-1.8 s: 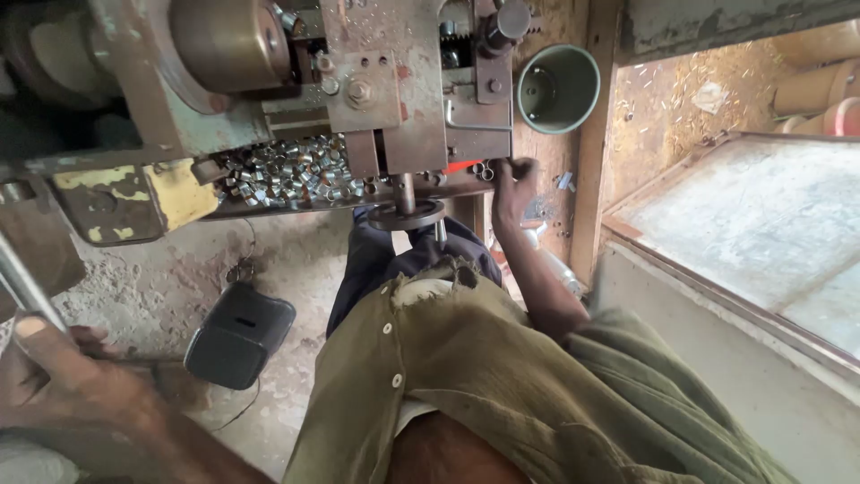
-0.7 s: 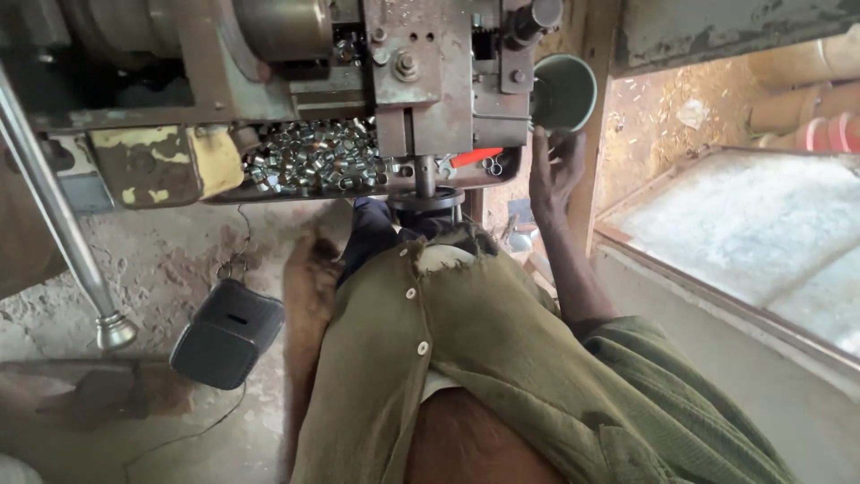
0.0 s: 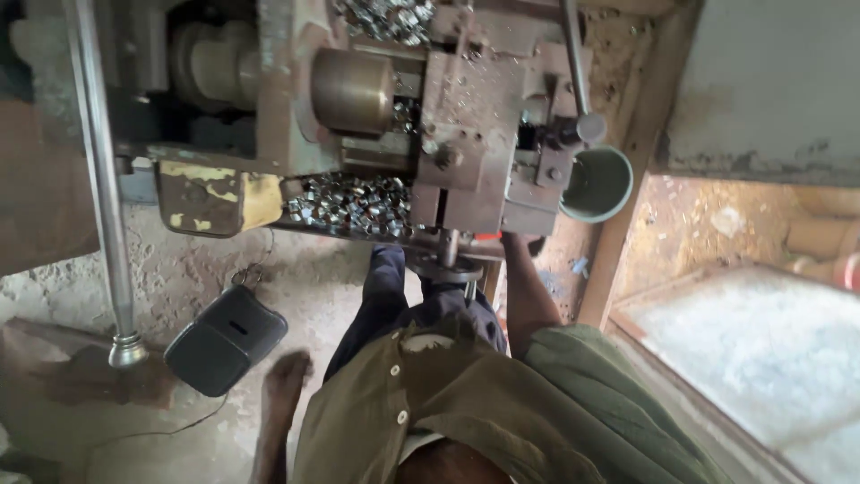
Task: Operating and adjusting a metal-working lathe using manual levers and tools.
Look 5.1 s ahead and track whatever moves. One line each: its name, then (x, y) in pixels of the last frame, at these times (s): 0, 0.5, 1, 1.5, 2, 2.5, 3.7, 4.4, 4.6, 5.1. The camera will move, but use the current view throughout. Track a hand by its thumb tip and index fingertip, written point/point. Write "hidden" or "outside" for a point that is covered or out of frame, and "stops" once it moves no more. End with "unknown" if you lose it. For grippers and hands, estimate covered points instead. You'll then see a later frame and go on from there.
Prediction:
double open-ended spanner: hidden hidden (547, 231) (587, 294) (421, 203) (384, 204) (377, 198) (391, 180) (397, 187) (413, 204)
left hand: (305, 354)/(307, 351) (276, 382)/(264, 383) unknown
right hand: (503, 194)/(509, 195) (513, 201)/(522, 202) (570, 218)/(566, 217) (606, 270)/(602, 265) (412, 230)/(409, 227) (356, 212)/(358, 200) (338, 199)/(333, 191) (352, 178)/(320, 170) (355, 178)/(322, 176) (389, 201)/(365, 234)

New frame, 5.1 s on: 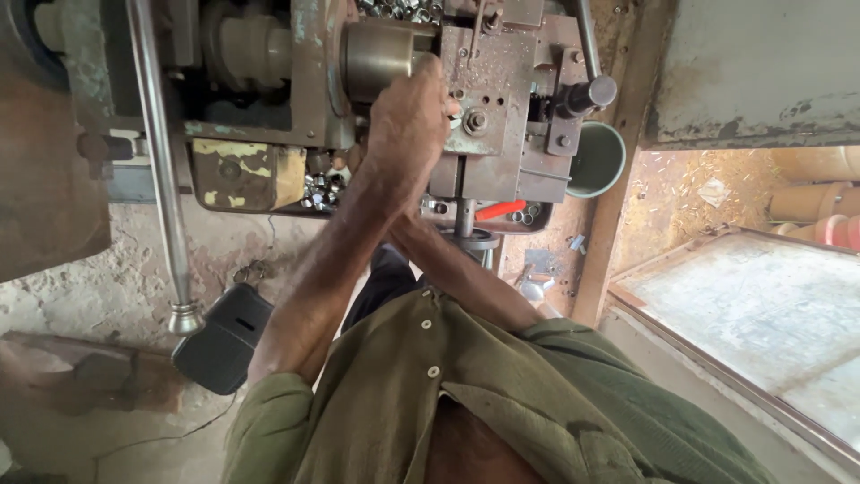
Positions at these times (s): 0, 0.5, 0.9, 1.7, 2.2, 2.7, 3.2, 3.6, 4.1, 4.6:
double open-ended spanner: (475, 166) (494, 181) (543, 149) (509, 140) stops
L-shaped hex key: hidden hidden hidden hidden hidden hidden (550, 179) (591, 139) (500, 79) (502, 84)
left hand: (446, 94)/(435, 84) (442, 101)/(433, 94) (444, 128)/(442, 110) (470, 112)/(443, 130) (470, 148)/(443, 190) (391, 266)/(381, 290) (442, 227)/(430, 223) (443, 207)/(437, 184) (464, 108)/(463, 65) (474, 99)/(475, 82)
right hand: (447, 168)/(427, 200) (482, 184)/(460, 180) (532, 163)/(517, 153) (593, 198)/(598, 197) (520, 209)/(520, 204) (555, 208)/(560, 206) (550, 181)/(557, 173) (590, 153)/(586, 153) (515, 89)/(512, 82) (501, 89)/(500, 77)

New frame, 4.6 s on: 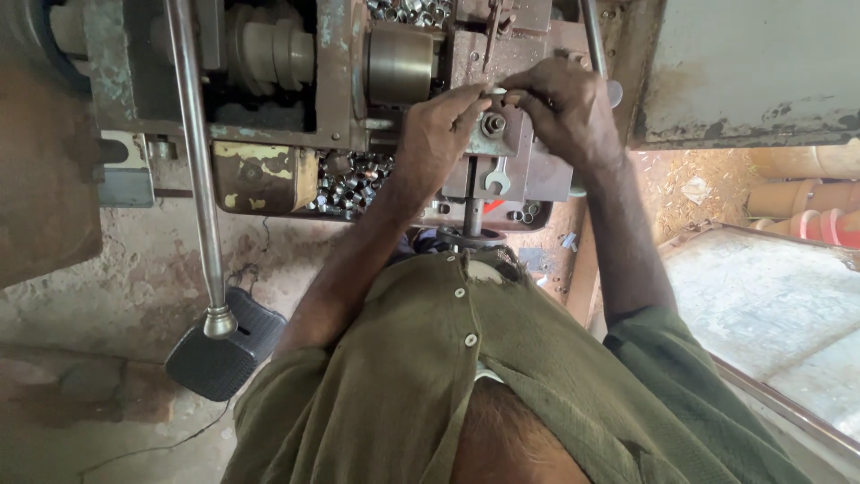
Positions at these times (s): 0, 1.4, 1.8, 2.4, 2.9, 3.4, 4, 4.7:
L-shaped hex key: (508, 91) (498, 63) (498, 60) (498, 55) (530, 89) stops
left hand: (483, 105)/(483, 89) (484, 103)/(484, 102) (482, 111)/(483, 104) (396, 215)/(394, 201) (420, 195)/(422, 189) (469, 138)/(462, 156) (470, 133)/(464, 154) (468, 131)/(461, 155)
right hand: (511, 95)/(511, 85) outside (479, 34)/(490, 6) (512, 63)/(526, 11) (624, 108)/(623, 89) (510, 85)/(524, 84) (501, 97)/(522, 88) (492, 95)/(503, 73)

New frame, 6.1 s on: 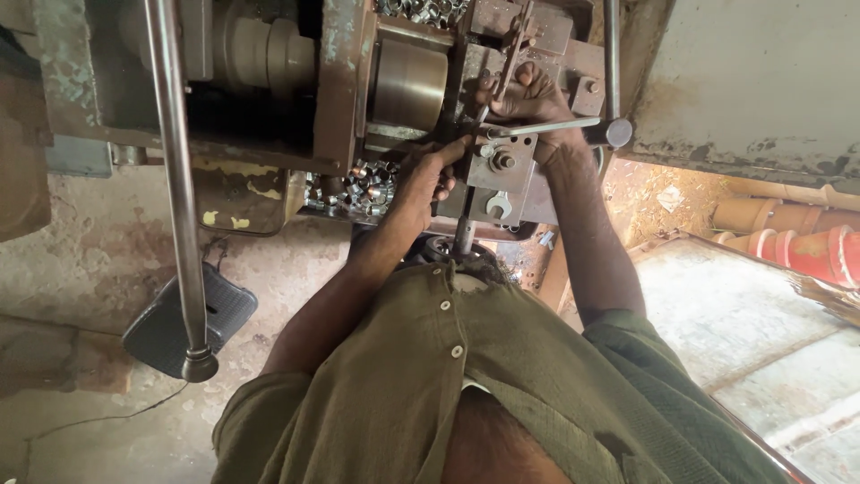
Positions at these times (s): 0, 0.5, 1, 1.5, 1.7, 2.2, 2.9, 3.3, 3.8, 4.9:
thin dark cutting tool bit: (484, 113) (531, 155) (577, 195) (568, 199) (563, 203) (568, 207) (533, 188) (529, 184) (517, 184) (517, 263)
small flat metal shim strip: hidden hidden hidden hidden hidden (402, 266) (408, 285) (411, 283) (414, 286) (471, 296)
left hand: (466, 142)/(459, 162) (459, 143)/(453, 154) (464, 155)/(460, 142) (454, 151)/(459, 143) (451, 149)/(459, 142) (426, 158)/(424, 164) (420, 242)/(415, 245) (414, 250)/(421, 258) (417, 251)/(425, 252) (520, 293)/(518, 281)
right hand: (497, 101)/(513, 80) (570, 125)/(596, 136) (599, 179)/(622, 195) (588, 201)/(609, 214) (581, 205)/(602, 217) (586, 210)/(613, 216) (542, 194)/(581, 184) (546, 193)/(582, 177) (526, 199)/(539, 184) (509, 282)/(512, 265)

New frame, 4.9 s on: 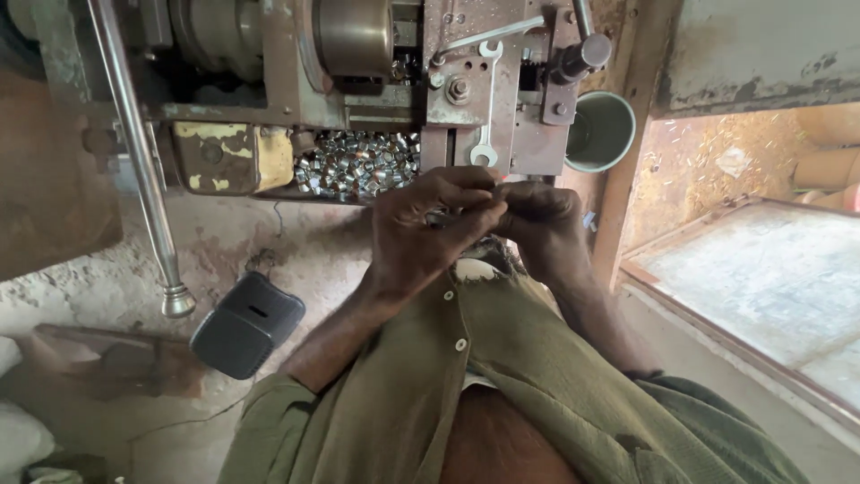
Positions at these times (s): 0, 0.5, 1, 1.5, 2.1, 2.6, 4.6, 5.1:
thin dark cutting tool bit: (500, 195) (520, 197) (527, 197) (524, 198) (502, 192) (523, 83) (561, 63) (654, 83)
left hand: (490, 211)/(485, 195) (528, 222)/(521, 206) (550, 220)/(544, 205) (543, 228)/(541, 210) (430, 192)/(433, 183) (391, 203)/(393, 193) unknown
right hand: (494, 217)/(494, 197) (509, 216)/(513, 200) (514, 207)/(516, 182) (510, 217)/(514, 192) (509, 199)/(510, 190) (537, 87)/(540, 79) (540, 75)/(560, 63) (531, 149)/(544, 138)

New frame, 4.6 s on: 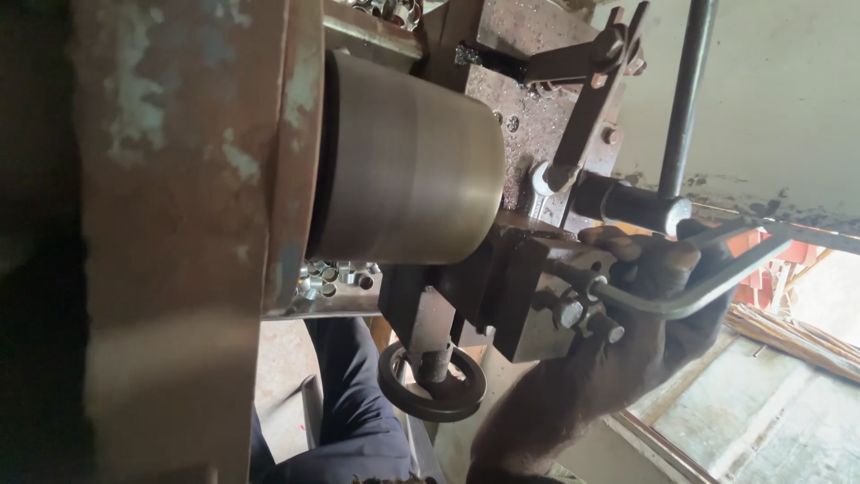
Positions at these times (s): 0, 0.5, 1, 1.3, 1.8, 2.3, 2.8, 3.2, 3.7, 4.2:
thin dark cutting tool bit: (719, 233) (776, 255) (737, 261) (716, 239) hidden hidden hidden (657, 408) outside outside
right hand: (667, 245)/(692, 214) (521, 273)/(538, 255) (606, 229)/(624, 204) (629, 239)/(646, 212) (663, 239)/(680, 219) (666, 342)/(675, 319) (637, 304)/(646, 287) (666, 422)/(673, 413) outside outside

